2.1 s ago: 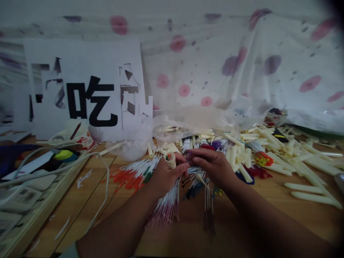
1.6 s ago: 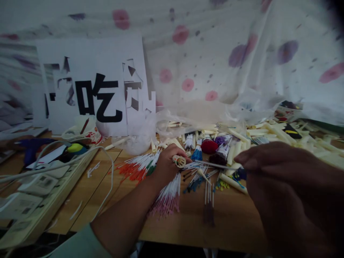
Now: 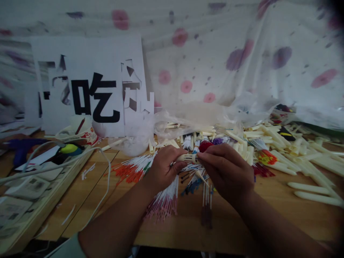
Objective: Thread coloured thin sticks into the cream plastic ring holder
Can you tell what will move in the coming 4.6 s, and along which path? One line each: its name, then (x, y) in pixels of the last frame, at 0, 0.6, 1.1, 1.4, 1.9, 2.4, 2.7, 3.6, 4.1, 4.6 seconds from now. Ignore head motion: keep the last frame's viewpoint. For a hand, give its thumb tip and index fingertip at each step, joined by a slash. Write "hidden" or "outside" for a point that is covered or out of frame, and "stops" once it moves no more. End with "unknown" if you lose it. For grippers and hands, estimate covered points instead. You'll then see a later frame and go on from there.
cream plastic ring holder: (188, 158) (189, 157) (188, 153) (170, 152) (176, 165) (178, 166) (178, 166) (175, 155) (175, 156) (180, 161)
thin stick with blue tip: hidden hidden hidden hidden hidden hidden hidden (191, 158) (188, 156) (214, 173)
left hand: (187, 164)/(189, 154) (187, 161)/(191, 155) (183, 156)/(185, 151) (182, 153)/(178, 156) (192, 167)/(191, 168) (194, 169)/(193, 170) (193, 168)/(193, 169) (188, 159)/(188, 158) (192, 163)/(189, 166) (189, 160)/(187, 163)
right hand: (204, 160)/(198, 157) (202, 157)/(198, 158) (200, 153)/(196, 151) (203, 151)/(199, 151) (199, 158)/(197, 159) (200, 159)/(197, 159) (208, 171)/(207, 173) (196, 160)/(197, 159) (191, 158)/(189, 157) (250, 194)/(248, 183)

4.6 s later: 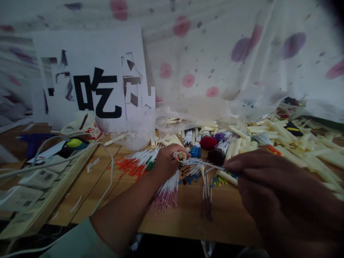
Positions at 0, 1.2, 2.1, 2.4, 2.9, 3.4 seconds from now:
cream plastic ring holder: (180, 156) (188, 155) (187, 150) (173, 147) (171, 155) (172, 155)
thin stick with blue tip: (212, 166) (196, 155) (189, 151) hidden hidden hidden
left hand: (189, 154)/(187, 157) (189, 162)/(192, 153) (186, 153)/(187, 148) (185, 151)/(182, 151) (186, 151)/(185, 154) (186, 152)/(186, 155)
right hand: (248, 187)/(246, 176) (201, 157)/(197, 154) (197, 153)/(192, 154) (211, 141)/(206, 141) (195, 162)/(194, 161) (193, 162)/(194, 164)

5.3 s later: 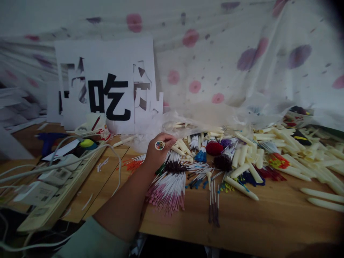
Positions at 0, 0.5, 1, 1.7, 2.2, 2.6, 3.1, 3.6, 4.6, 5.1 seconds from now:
cream plastic ring holder: (160, 145) (157, 144) (164, 147) (160, 144) (178, 148) (192, 161) (191, 160) (190, 153) (183, 157) (186, 160)
bundle of black-tipped sticks: (195, 142) (195, 142) (195, 142) (192, 136) (191, 148) (193, 149) (196, 151) stops
thin stick with black tip: hidden hidden hidden hidden hidden hidden hidden (202, 155) (217, 161) (205, 161)
left hand: (175, 140)/(175, 142) (170, 137)/(171, 139) (177, 141)/(177, 143) (173, 138)/(174, 141) (180, 150)/(185, 144) (185, 161)/(196, 142) (183, 161)/(194, 145) (202, 160)/(199, 161) (194, 153)/(192, 157) (195, 155)/(192, 161)

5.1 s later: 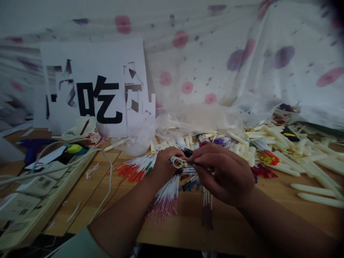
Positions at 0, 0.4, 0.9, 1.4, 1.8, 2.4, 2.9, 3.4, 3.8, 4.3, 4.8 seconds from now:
cream plastic ring holder: (178, 162) (179, 156) (178, 163) (181, 157) (179, 152) (176, 148) (176, 156) (177, 158) (178, 158) (205, 149) (206, 151)
thin stick with black tip: (192, 163) (190, 155) (190, 163) (186, 157) (181, 152) hidden hidden hidden hidden hidden hidden
left hand: (186, 157)/(184, 162) (188, 166)/(181, 155) (182, 170)/(181, 164) (180, 160)/(183, 157) (178, 158)/(178, 153) (177, 153)/(176, 152) (184, 154)/(183, 156) (186, 157)/(186, 159) (187, 158)/(186, 159) (202, 155)/(208, 153) (202, 157)/(209, 154)
right hand: (196, 168)/(196, 168) (198, 160)/(197, 159) (198, 171)/(195, 173) (191, 157)/(189, 159) (188, 153)/(185, 154) (212, 134)/(206, 131) (214, 147)/(209, 143) (213, 147)/(211, 146) (216, 146)/(209, 144) (210, 149)/(205, 147) (212, 145)/(207, 145)

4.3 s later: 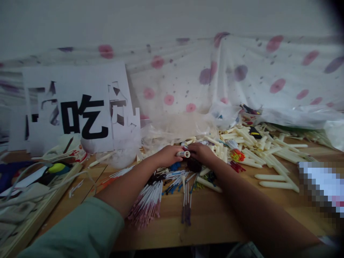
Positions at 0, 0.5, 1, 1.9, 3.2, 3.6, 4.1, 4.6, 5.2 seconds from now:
cream plastic ring holder: (184, 154) (185, 155) (173, 152) (165, 169) (171, 167) (171, 166) (170, 163) (169, 160) (169, 160)
thin stick with red tip: hidden hidden (184, 156) (180, 167) (174, 166) (173, 165) (168, 163) hidden hidden
left hand: (181, 160)/(187, 157) (181, 161)/(188, 158) (179, 157)/(179, 157) (174, 164)/(173, 165) (169, 172)/(176, 165) (170, 170)/(172, 167) (169, 168)/(169, 165) (169, 167)/(167, 161) (170, 166)/(170, 163)
right hand: (190, 153)/(186, 152) (190, 150)/(187, 150) (189, 148)/(190, 148) (205, 170)/(200, 168) (180, 165)/(177, 166) (178, 164)/(176, 165) (179, 163)/(171, 162) (177, 164)/(171, 161) (176, 164)/(171, 160)

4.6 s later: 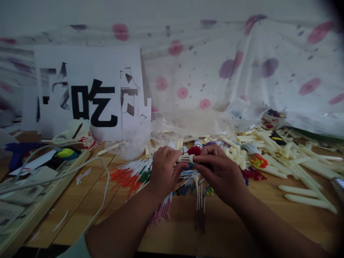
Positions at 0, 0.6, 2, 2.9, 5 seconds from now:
cream plastic ring holder: (187, 158) (187, 158) (199, 176) (198, 173) hidden
left hand: (189, 167)/(182, 159) (189, 166)/(186, 162) (201, 182)/(201, 178) (200, 179)/(198, 173) unknown
right hand: (197, 165)/(192, 160) (197, 164)/(191, 160) (236, 198)/(232, 192) (208, 178)/(204, 181) unknown

